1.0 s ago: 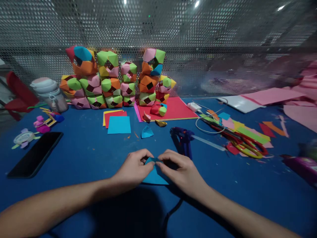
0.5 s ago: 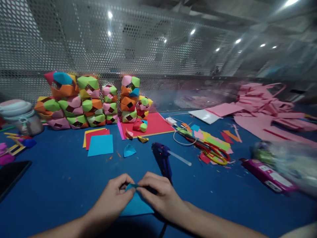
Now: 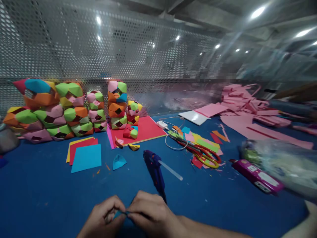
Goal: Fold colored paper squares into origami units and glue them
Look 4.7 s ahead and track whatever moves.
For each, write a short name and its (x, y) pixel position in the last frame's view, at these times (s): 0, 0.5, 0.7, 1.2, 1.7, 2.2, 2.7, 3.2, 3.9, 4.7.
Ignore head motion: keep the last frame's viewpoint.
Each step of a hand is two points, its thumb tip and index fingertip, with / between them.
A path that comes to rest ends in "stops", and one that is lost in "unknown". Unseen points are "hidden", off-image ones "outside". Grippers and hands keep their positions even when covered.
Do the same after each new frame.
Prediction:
blue paper square: (120, 216) (125, 216) (127, 214) (128, 222) (128, 226) (129, 226) (130, 222) (129, 224) stops
left hand: (125, 213)/(123, 217) (124, 206)/(127, 211) (125, 207)/(129, 211) (127, 212)/(132, 211) (127, 211)/(130, 213) (129, 217)/(133, 212) (126, 222)/(134, 209) (129, 215)/(131, 214) (125, 215)/(131, 214) (126, 214)/(131, 211)
right hand: (130, 216)/(125, 215) (135, 208)/(128, 209) (137, 211)/(128, 213) (144, 217)/(130, 218) (136, 216)/(130, 214) (141, 220)/(129, 221) (139, 209)/(133, 212) (134, 210)/(133, 211) (137, 215)/(129, 218) (134, 218)/(130, 214)

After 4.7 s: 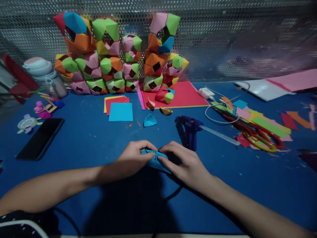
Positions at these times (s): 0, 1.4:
right hand: (162, 158)/(159, 155) (164, 152)/(163, 154)

